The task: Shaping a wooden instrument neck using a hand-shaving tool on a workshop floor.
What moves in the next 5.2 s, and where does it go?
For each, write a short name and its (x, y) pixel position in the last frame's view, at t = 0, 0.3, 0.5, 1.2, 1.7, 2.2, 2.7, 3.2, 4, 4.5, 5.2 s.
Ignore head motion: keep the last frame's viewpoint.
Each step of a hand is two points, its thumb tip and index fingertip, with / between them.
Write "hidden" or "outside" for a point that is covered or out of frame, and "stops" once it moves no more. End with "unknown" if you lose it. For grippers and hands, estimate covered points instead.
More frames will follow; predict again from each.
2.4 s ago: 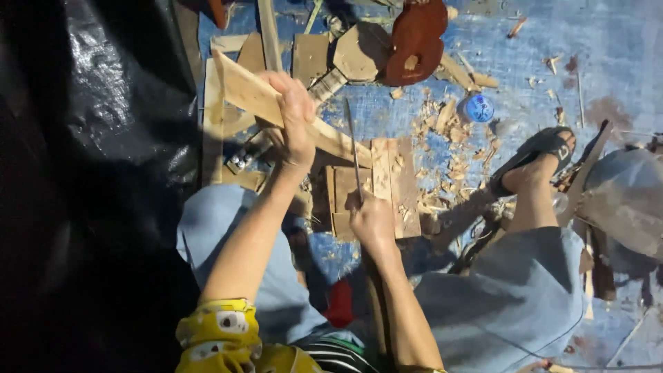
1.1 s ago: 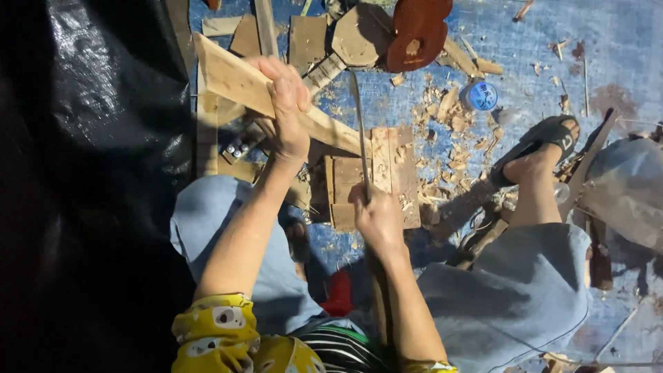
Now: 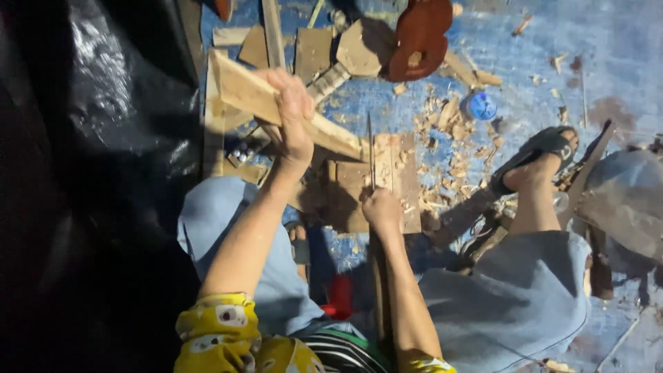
long wooden instrument neck: (288, 111) (286, 112) (286, 112) (287, 121) (303, 79) (316, 108) (355, 150) (364, 155) (362, 150) (368, 142) (352, 141)
curved billhook knife with wooden handle: (375, 216) (373, 216) (381, 213) (379, 223) (395, 214) (402, 226) (392, 236) (374, 253) stops
left hand: (290, 94)/(285, 90) (289, 94)/(286, 87) (286, 93)/(282, 87) (284, 93)/(282, 92) (338, 99)/(325, 73) (315, 77)/(328, 71) (317, 77)/(364, 74) (333, 76)/(383, 103) (332, 77)/(375, 113) (337, 69)/(382, 76) (319, 77)/(368, 99)
right hand: (371, 204)/(369, 209) (367, 196)/(367, 205) (370, 199)/(364, 200) (372, 206)/(373, 209) (386, 198)/(379, 200) (393, 199)/(413, 171) (392, 205)/(392, 176) (371, 192)/(376, 182) (376, 206)/(380, 198) (375, 232)/(370, 237) (357, 200)/(359, 194)

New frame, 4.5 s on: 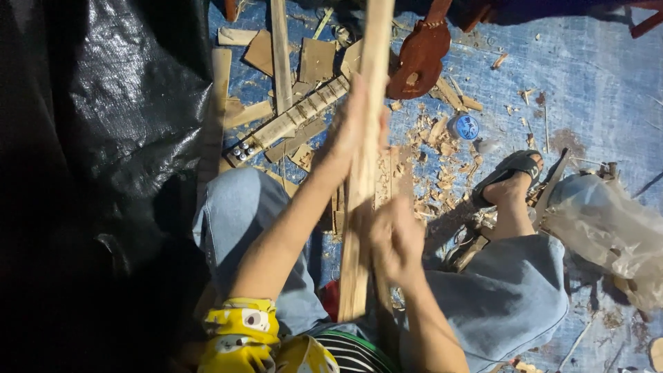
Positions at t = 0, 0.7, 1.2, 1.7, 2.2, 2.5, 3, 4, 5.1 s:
long wooden instrument neck: (367, 145) (354, 141) (349, 138) (362, 145) (342, 118) (349, 126) (352, 120) (341, 117) (320, 201)
left hand: (349, 73)/(382, 87) (332, 78)/(371, 105) (326, 76)/(365, 105) (346, 87)/(379, 84) (351, 92)/(327, 71) (338, 84)/(357, 83) (343, 89)/(364, 81) (328, 87)/(348, 81) (318, 229)/(333, 199)
right hand: (371, 228)/(366, 233) (356, 197)/(358, 192) (364, 244)/(366, 250) (366, 181)/(369, 186) (349, 218)/(351, 177) (366, 220)/(351, 207) (368, 187)/(375, 182) (370, 201)/(363, 204) (349, 209)/(373, 198)

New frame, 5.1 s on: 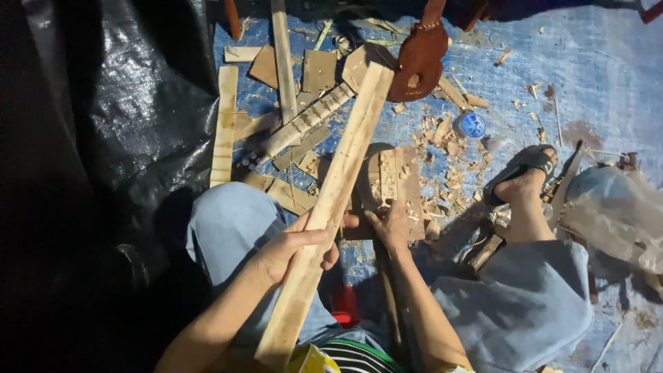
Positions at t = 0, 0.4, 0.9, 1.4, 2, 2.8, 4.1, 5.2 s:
long wooden instrument neck: (328, 207) (299, 211) (300, 232) (308, 238) (299, 250) (294, 264) (307, 232) (283, 194)
curved billhook knife with wooden handle: (380, 243) (390, 236) (393, 260) (360, 283) (378, 274) (385, 270) (385, 278) (377, 268)
left hand: (328, 235)/(342, 205) (284, 205)/(301, 244) (287, 199)/(299, 268) (289, 192)/(307, 279) (269, 212)/(316, 248) (274, 269)/(305, 266) (316, 192)/(324, 224) (185, 160)/(189, 162)
right hand: (363, 215)/(387, 203) (378, 211)/(381, 207) (388, 234)/(377, 236) (351, 263)/(346, 282) (362, 257)/(359, 275) (372, 247)/(370, 261) (369, 237)/(365, 251) (352, 233)/(360, 245)

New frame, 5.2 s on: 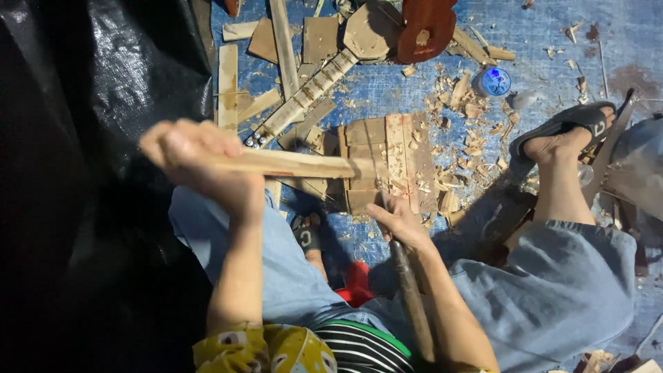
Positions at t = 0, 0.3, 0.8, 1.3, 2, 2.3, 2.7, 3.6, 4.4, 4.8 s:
long wooden instrument neck: (271, 163) (278, 147) (259, 151) (273, 151) (289, 143) (282, 142) (270, 131) (272, 126) (268, 121) (268, 120)
curved billhook knife with wooden handle: (395, 238) (366, 237) (342, 230) (326, 242) (330, 232) (361, 219) (334, 233) (355, 220) (337, 234) (338, 230)
left hand: (163, 133)/(175, 136) (167, 126)/(175, 117) (159, 136)/(185, 145) (173, 123)/(190, 141) (196, 112)/(209, 115) (189, 115)/(201, 120) (184, 93)/(188, 105) (170, 78)/(176, 85) (171, 74)/(178, 81) (170, 75)/(172, 76)
right hand: (368, 204)/(378, 215) (333, 211)/(345, 219) (306, 215)/(315, 218) (291, 239)/(306, 240) (298, 230)/(314, 231) (329, 192)/(339, 197) (300, 226)/(313, 224) (326, 201)/(334, 204) (313, 214)/(322, 209) (316, 215)/(320, 210)

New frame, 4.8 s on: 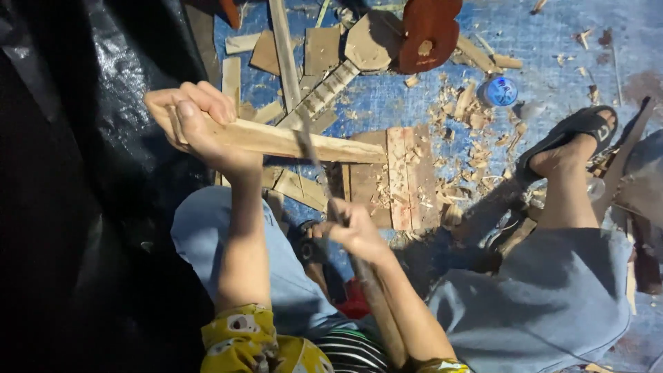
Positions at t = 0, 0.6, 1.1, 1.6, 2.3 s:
long wooden instrument neck: (276, 141) (278, 146) (279, 146) (280, 146) (304, 176)
curved billhook knife with wooden handle: (347, 240) (382, 229) (363, 239) (371, 224) (338, 274)
left hand: (180, 102)/(182, 101) (187, 111)/(190, 108) (180, 113)/(184, 111) (173, 120)/(185, 99) (257, 199)/(273, 153)
right hand: (324, 225)/(328, 220) (362, 200)/(363, 203) (343, 213)/(341, 213) (352, 198)/(356, 202) (308, 280)/(312, 271)

